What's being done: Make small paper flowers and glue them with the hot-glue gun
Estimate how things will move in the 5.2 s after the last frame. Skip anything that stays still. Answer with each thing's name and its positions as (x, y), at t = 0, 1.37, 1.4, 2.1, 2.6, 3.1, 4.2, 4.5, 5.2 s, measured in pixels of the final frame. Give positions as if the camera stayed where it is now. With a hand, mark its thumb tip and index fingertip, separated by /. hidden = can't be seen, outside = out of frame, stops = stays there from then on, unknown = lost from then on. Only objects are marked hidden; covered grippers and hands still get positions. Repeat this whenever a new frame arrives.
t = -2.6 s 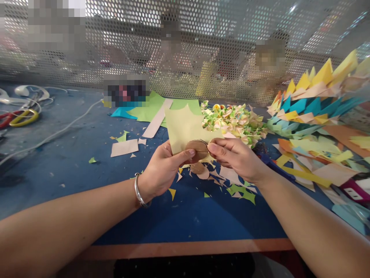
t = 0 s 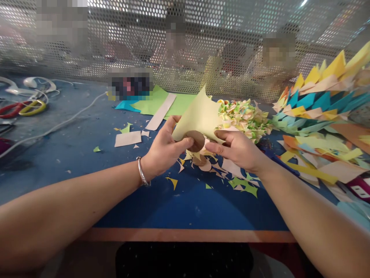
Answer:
pale yellow paper sheet: (200, 118) (200, 119) (200, 119) (204, 119) (204, 121) (208, 120) (208, 126) (208, 127) (209, 132)
small metal scissors: hidden (213, 133) (212, 132) (211, 139) hidden hidden hidden hidden (209, 143)
left hand: (199, 141)/(188, 123) (204, 139)/(202, 143) (204, 139)/(202, 143) (208, 143)/(209, 142) (207, 145)/(207, 149) (205, 144)/(202, 144) (207, 146)/(205, 143) (205, 147)/(204, 147) (206, 152)/(205, 155)
right hand: (204, 150)/(211, 151) (213, 134)/(212, 146) (213, 134)/(213, 147) (210, 135)/(215, 154) (210, 135)/(219, 154) (211, 135)/(220, 154) (210, 141)/(221, 156) (210, 141)/(222, 155) (209, 144)/(227, 155)

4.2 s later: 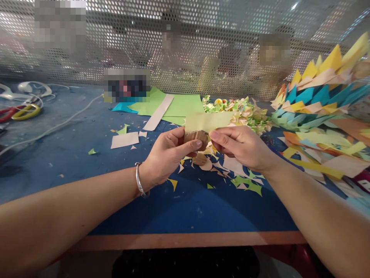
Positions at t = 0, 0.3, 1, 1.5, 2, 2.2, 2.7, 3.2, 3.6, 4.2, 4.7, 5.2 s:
pale yellow paper sheet: (207, 122) (207, 123) (208, 128) (207, 131) (209, 131) (209, 131) (211, 130) (211, 132) (212, 132) (213, 134) (214, 157) (215, 155)
small metal scissors: hidden hidden (208, 140) (207, 142) (207, 141) (208, 141) (210, 137) (209, 140) (209, 142) (209, 145) (210, 139) (218, 137)
left hand: (206, 143)/(205, 140) (205, 144)/(204, 145) (206, 149)/(205, 153) (204, 152)/(204, 153) (203, 153)/(207, 154) (204, 153)/(207, 155) (205, 149)/(198, 149) (207, 152)/(205, 151) (205, 152)/(206, 150) (205, 155)/(208, 151) (205, 157)/(201, 151) (204, 143)/(201, 146)
right hand: (210, 137)/(222, 153) (210, 137)/(223, 153) (208, 141)/(228, 152) (208, 144)/(209, 152) (208, 145)/(214, 155) (208, 143)/(222, 157) (209, 138)/(228, 151) (208, 141)/(228, 152) (207, 144)/(228, 152) (206, 145)/(229, 153) (203, 148)/(212, 150) (202, 147)/(211, 147)

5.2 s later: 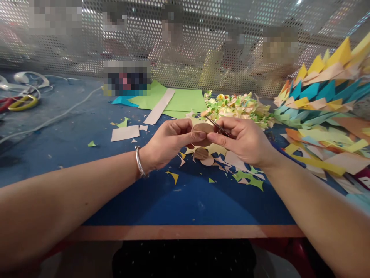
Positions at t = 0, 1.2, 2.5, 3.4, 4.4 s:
brown cardboard circle template: (203, 134) (200, 138) (199, 138) (198, 139) (192, 152)
small metal scissors: (221, 130) (212, 134) (209, 132) hidden (222, 131)
left hand: (207, 136)/(203, 139) (207, 143)/(205, 145) (207, 144)/(198, 148) (206, 145)/(196, 151) (195, 159)/(197, 147)
right hand: (205, 139)/(214, 141) (208, 135)/(221, 150) (208, 139)/(226, 148) (207, 137)/(228, 148) (208, 132)/(229, 140)

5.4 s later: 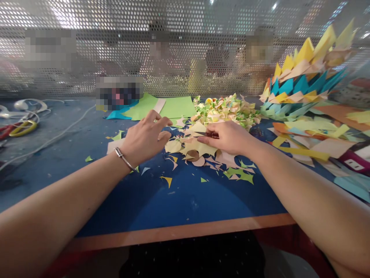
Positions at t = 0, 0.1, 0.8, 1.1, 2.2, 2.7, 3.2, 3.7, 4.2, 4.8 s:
small yellow paper circle: (173, 146) (175, 146) (178, 140) (180, 137) (190, 143) (189, 144) (190, 142) (191, 141) (187, 148) (193, 148)
left hand: (168, 135)/(170, 127) (174, 143)/(174, 137) (178, 140)/(178, 137) (180, 140)/(179, 139) (192, 147)/(194, 149) (191, 150)/(190, 154) (189, 145)/(185, 153) (187, 145)/(186, 151) (184, 154)/(183, 155) (189, 149)/(191, 143)
right hand: (196, 139)/(212, 142) (196, 140)/(212, 142) (197, 147)/(212, 146) (195, 142)/(203, 140) (195, 144)/(200, 147) (195, 145)/(198, 148) (193, 148)/(196, 148) (199, 147)/(202, 148) (195, 153)/(200, 153) (197, 154)/(204, 154)

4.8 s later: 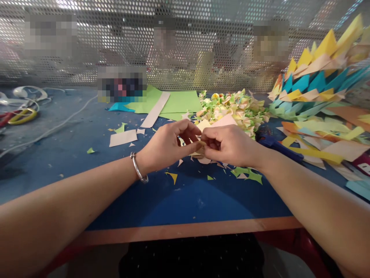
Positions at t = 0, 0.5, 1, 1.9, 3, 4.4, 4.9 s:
small yellow paper circle: (201, 144) (194, 142) (194, 135) (199, 134) (199, 138) (200, 152) (196, 178)
left hand: (197, 144)/(198, 138) (193, 139)/(191, 138) (192, 138)/(191, 135) (201, 136)/(197, 138) (200, 136)/(197, 142) (203, 150)/(197, 163) (203, 157)/(199, 167)
right hand: (205, 150)/(212, 151) (208, 141)/(206, 142) (203, 142)/(200, 143) (201, 141)/(207, 143) (200, 139)/(205, 141) (205, 140)/(213, 144) (209, 153)/(209, 157)

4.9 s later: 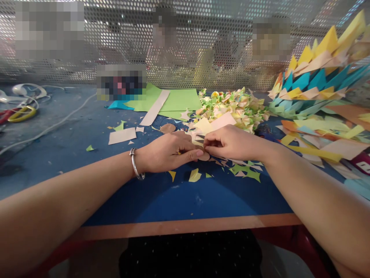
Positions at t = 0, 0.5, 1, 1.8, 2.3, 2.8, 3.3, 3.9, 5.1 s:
small pale pink paper circle: (204, 157) (200, 156) (200, 148) (193, 137) (198, 139) (198, 138) (197, 139) (197, 142) (193, 142)
left hand: (202, 154)/(197, 165) (195, 159)/(198, 158) (197, 152)/(197, 152) (193, 138)/(194, 136) (201, 139)/(201, 139) (201, 139)/(200, 140) (199, 140)/(197, 143) (195, 146)/(193, 148) (194, 139)/(192, 140)
right hand: (208, 151)/(207, 155) (203, 159)/(208, 155) (205, 150)/(209, 154) (201, 141)/(198, 142) (201, 140)/(205, 142) (201, 139)/(207, 141) (201, 138)/(205, 142) (200, 145)/(204, 146) (206, 141)/(206, 142)

